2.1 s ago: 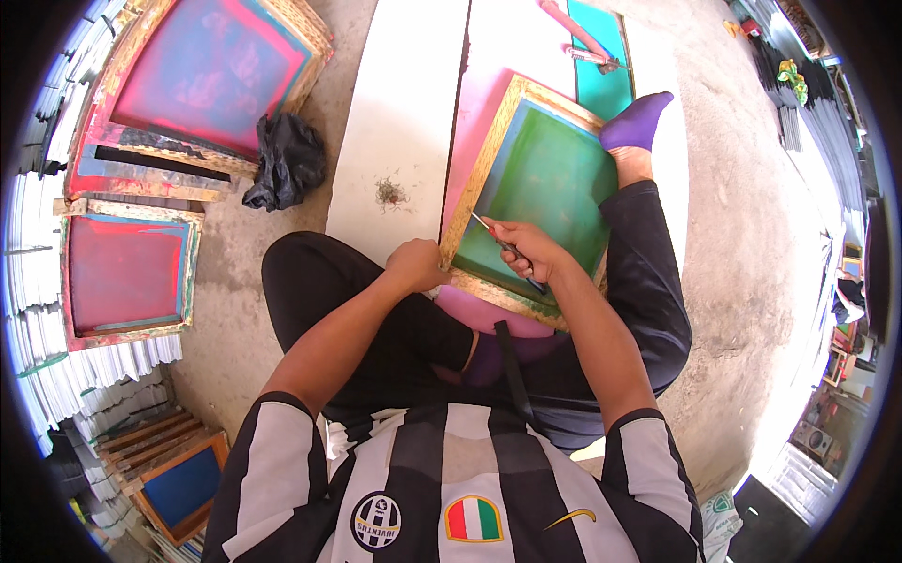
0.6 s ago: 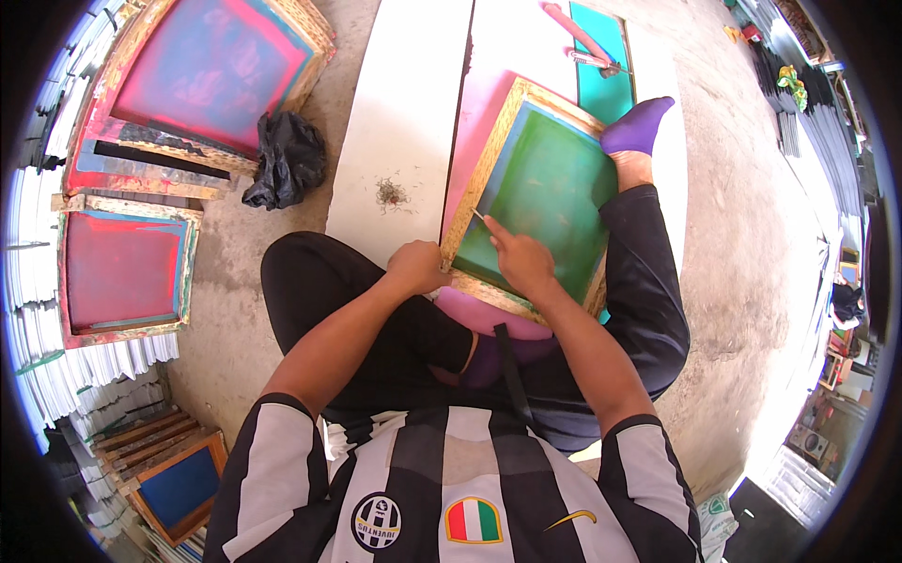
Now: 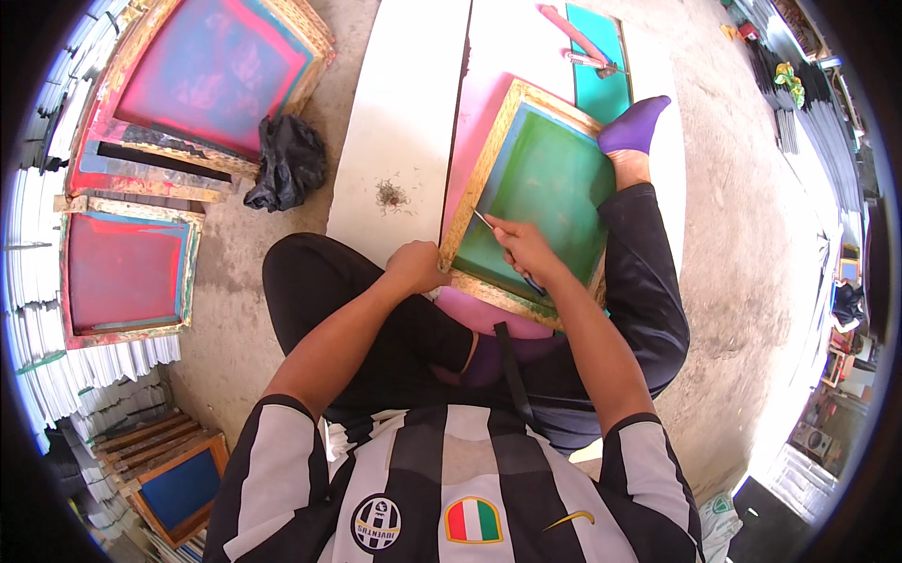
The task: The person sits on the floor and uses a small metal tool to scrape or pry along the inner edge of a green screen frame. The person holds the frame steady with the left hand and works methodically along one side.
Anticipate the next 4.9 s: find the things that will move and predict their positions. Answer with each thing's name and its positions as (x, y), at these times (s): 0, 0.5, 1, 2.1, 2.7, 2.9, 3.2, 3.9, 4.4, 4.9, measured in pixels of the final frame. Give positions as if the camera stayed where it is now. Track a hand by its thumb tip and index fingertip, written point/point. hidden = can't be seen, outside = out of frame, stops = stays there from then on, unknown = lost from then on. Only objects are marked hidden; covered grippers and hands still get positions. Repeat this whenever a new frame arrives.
wooden screen frame with green mesh: (537, 201) (538, 202) (536, 200) (539, 201) (543, 204) (549, 209) (554, 223) (553, 221) (548, 219) (551, 206)
small red-handled screwdriver: (489, 224) (486, 222) (482, 221) (509, 234) (522, 238) (530, 228) (530, 217) (542, 211) (540, 212) (499, 218)
dark-handled pliers: (533, 281) hidden hidden hidden (520, 251) (528, 242) (524, 230) (534, 222) stops
left hand: (449, 282)/(424, 271) (450, 283)/(425, 269) (451, 282)/(424, 270) (456, 275)/(425, 267) (456, 254)/(436, 249) (466, 263)/(446, 259) (478, 287)/(452, 282) (477, 298)/(447, 294) (482, 300)/(458, 288) (472, 284)/(456, 267)
right hand: (496, 232)/(491, 220) (499, 241)/(490, 224) (493, 243)/(486, 226) (502, 248)/(510, 219) (522, 266)/(535, 249) (526, 257)/(540, 242) (521, 244)/(539, 231) (531, 234)/(549, 225) (537, 231)/(547, 220) (506, 229)/(504, 218)

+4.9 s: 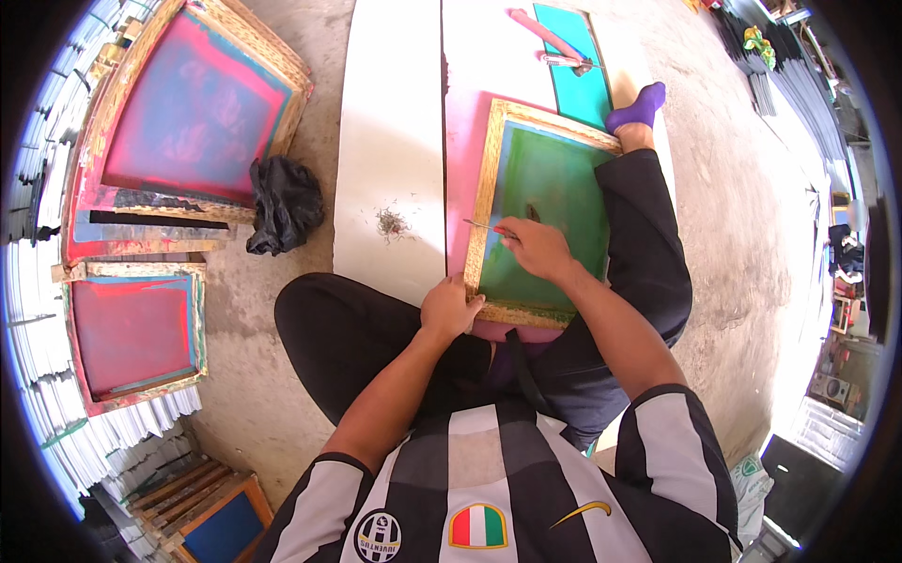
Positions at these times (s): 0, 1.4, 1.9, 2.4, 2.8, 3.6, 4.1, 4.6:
left hand: (480, 297)/(462, 282) (449, 226)/(441, 219) (450, 213)/(444, 220) (472, 266)/(461, 257) (475, 276)/(463, 266) (471, 274)/(460, 263) (474, 272)/(457, 258) (474, 275)/(460, 264)
right hand: (506, 241)/(502, 229) (509, 253)/(496, 236) (510, 254)/(498, 236) (509, 249)/(497, 235) (504, 248)/(492, 233) (495, 239)/(484, 227) (507, 251)/(496, 237) (504, 255)/(494, 242)

